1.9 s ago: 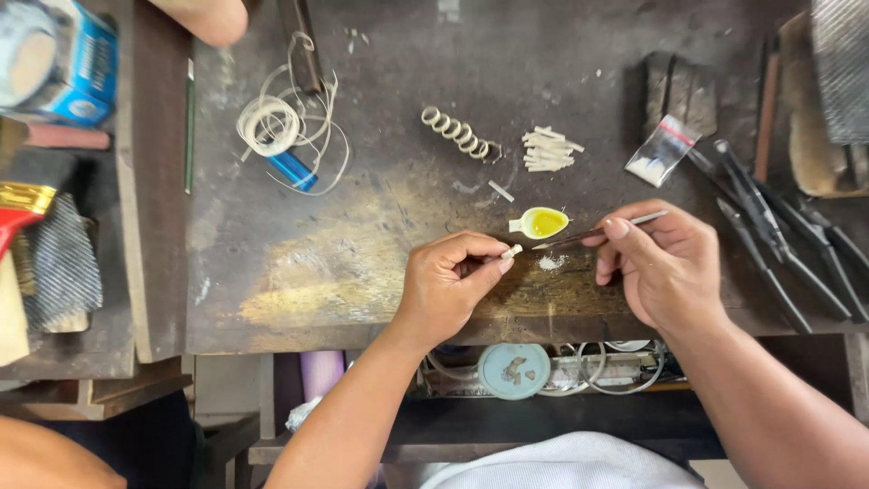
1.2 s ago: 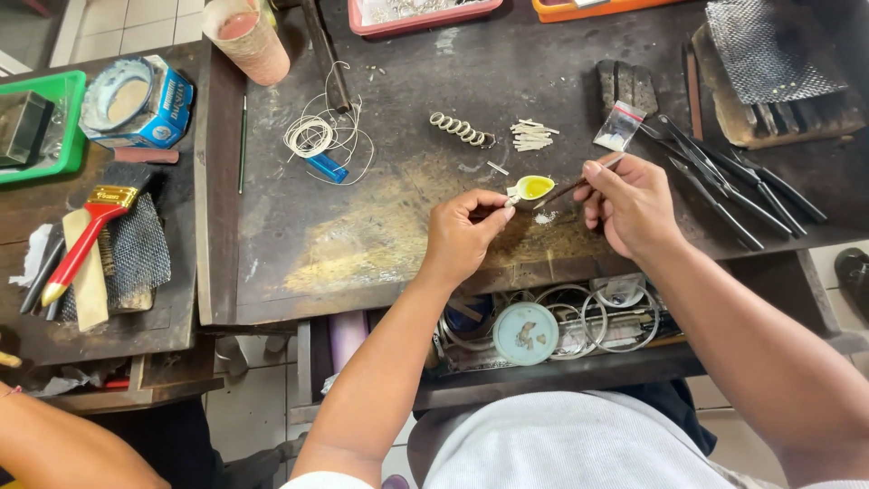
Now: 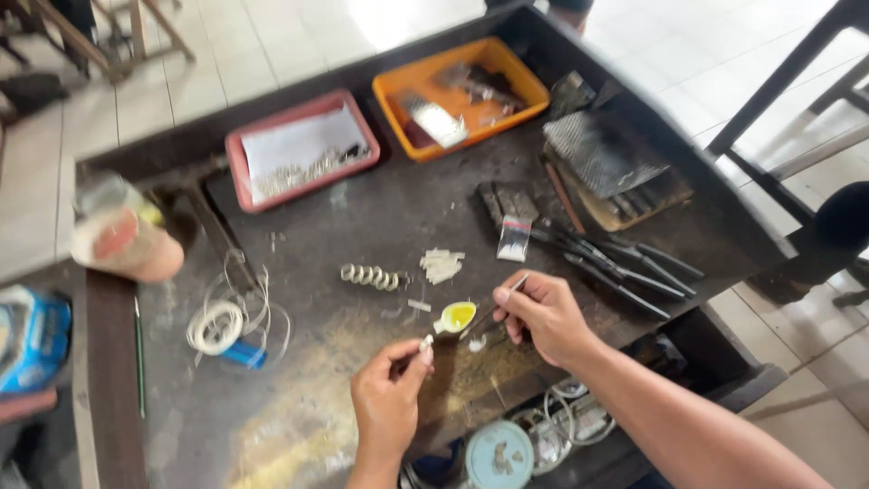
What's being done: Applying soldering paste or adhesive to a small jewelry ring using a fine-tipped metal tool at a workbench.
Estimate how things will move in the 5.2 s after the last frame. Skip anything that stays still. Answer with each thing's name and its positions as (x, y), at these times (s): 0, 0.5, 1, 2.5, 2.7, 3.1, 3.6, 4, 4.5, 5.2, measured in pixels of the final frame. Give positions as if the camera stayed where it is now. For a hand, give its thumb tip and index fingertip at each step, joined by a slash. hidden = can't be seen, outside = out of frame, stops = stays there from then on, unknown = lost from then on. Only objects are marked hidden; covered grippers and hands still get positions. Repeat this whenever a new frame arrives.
fine brush with dark red handle: (494, 308) (496, 276) (489, 287) (479, 309) (478, 312) (477, 313) (488, 290) (485, 289) (487, 289) (471, 326)
right hand: (497, 291)/(500, 304) (497, 274)/(491, 276) (485, 282)/(489, 285) (480, 299)/(477, 309) (479, 302)/(475, 311) (478, 303)/(475, 313) (483, 286)/(484, 294) (479, 283)/(478, 288) (480, 283)/(483, 289) (467, 323)/(466, 325)

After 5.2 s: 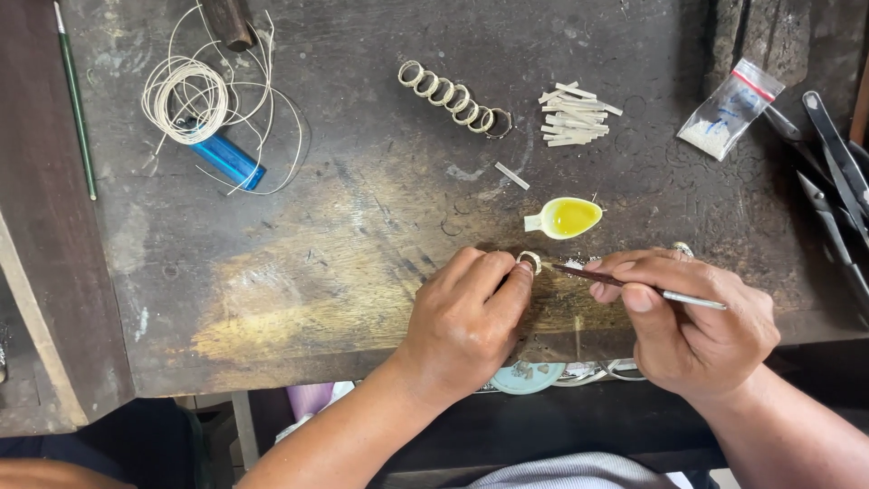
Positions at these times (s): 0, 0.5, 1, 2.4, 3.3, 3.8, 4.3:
small silver ring: (530, 264) (529, 262) (547, 270) (544, 274) stops
fine brush with dark red handle: (634, 285) (657, 287) (674, 243) (676, 237) (680, 241) (647, 256) (647, 257)
left hand: (506, 277)/(522, 267) (516, 272)/(523, 269) (542, 278)/(542, 277) (544, 279)/(538, 287) (545, 281)/(539, 291) (537, 287)/(542, 288) (538, 286)/(543, 290)
right hand: (636, 285)/(619, 271) (657, 282)/(642, 268) (667, 235)/(659, 229) (673, 220)/(661, 226) (678, 227)/(668, 231) (661, 252)/(649, 261) (659, 257)/(643, 253)

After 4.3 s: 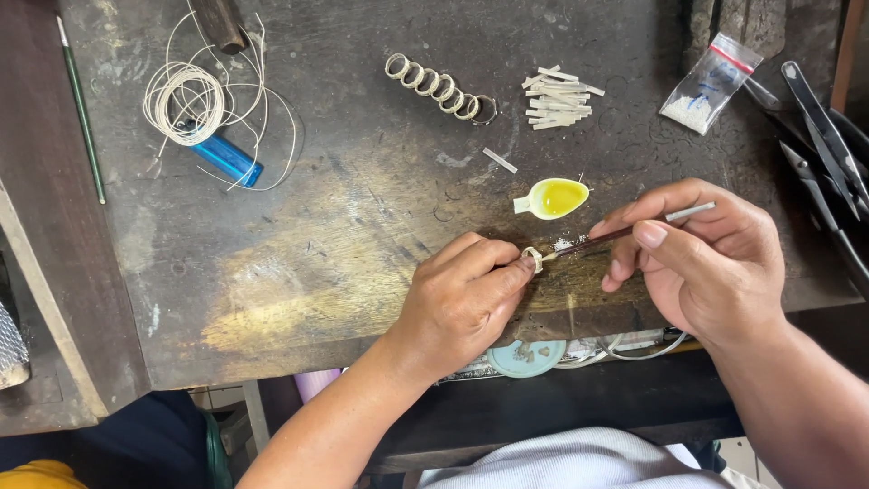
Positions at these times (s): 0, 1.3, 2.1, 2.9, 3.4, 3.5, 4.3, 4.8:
right hand: (638, 232)/(625, 229) (643, 231)/(633, 234) (639, 232)/(632, 232) (643, 238)/(637, 233) (643, 240)/(638, 230) (643, 242)/(638, 231) stops

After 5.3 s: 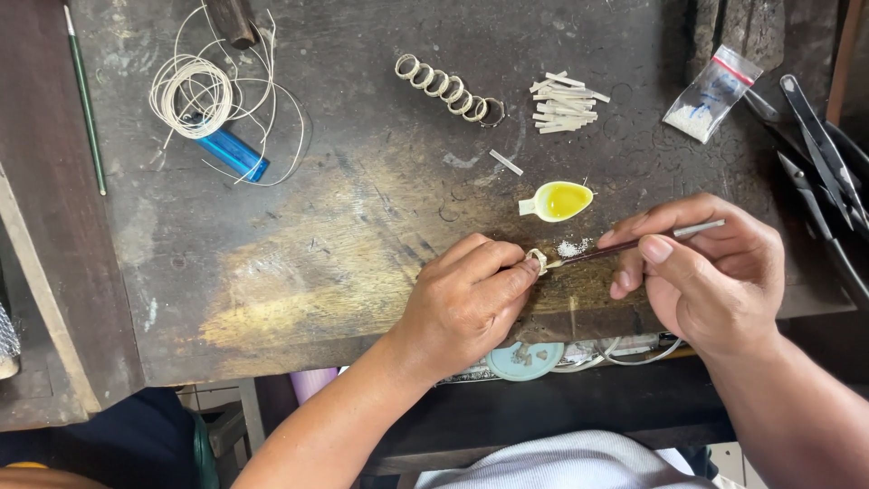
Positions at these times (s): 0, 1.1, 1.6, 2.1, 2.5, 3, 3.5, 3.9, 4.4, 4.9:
fine brush with dark red handle: (634, 244) (635, 243) (637, 244) (635, 242) (634, 244) (679, 215) (672, 193) (668, 189) (689, 204) (674, 209)
right hand: (647, 246)/(637, 235) (646, 243)/(640, 237) (649, 243)/(643, 233) (645, 245)/(639, 235) (646, 245)/(638, 237) (685, 199)/(675, 204) (674, 188)/(671, 184) (665, 177)/(663, 184) (688, 187)/(680, 196) (669, 191)/(662, 201)

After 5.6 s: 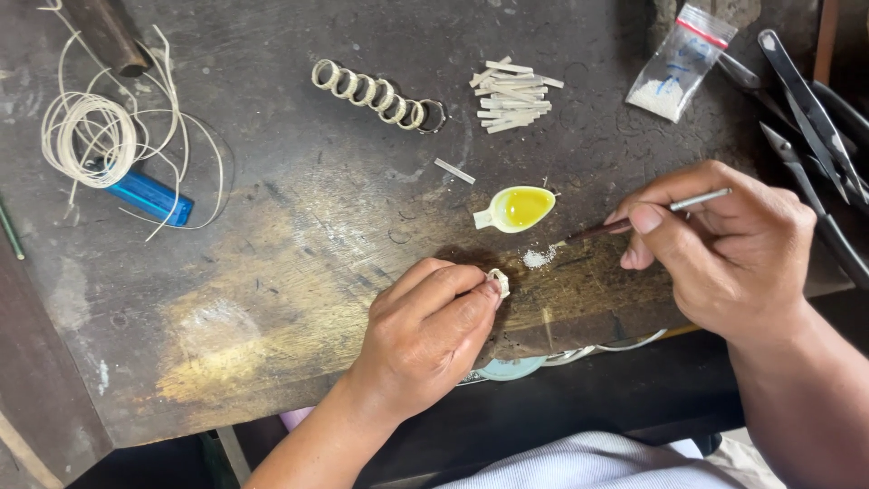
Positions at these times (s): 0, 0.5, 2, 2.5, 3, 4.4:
fine brush with dark red handle: (642, 217) (623, 244) (599, 253) stops
right hand: (634, 200)/(631, 208) (635, 232)/(623, 232) (606, 243)/(599, 247) (609, 247)/(603, 246) (608, 248)/(600, 246) (608, 252)/(597, 254)

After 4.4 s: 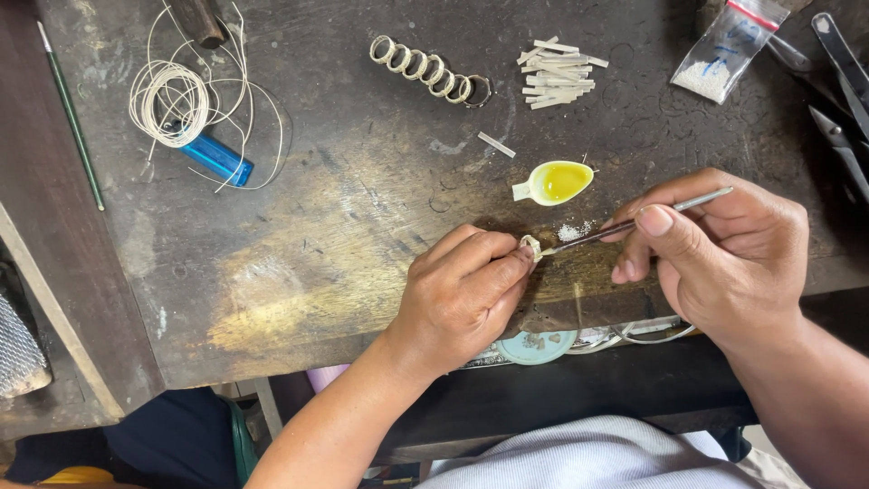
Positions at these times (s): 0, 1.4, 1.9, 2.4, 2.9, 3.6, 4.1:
fine brush with dark red handle: (637, 221) (681, 196) (655, 191) (641, 218) stops
right hand: (645, 214)/(633, 221) (678, 184)/(671, 192) (650, 176)/(654, 187) (650, 211)/(643, 212) (638, 217)/(628, 212) (659, 213)/(651, 214) (651, 212)/(643, 218)

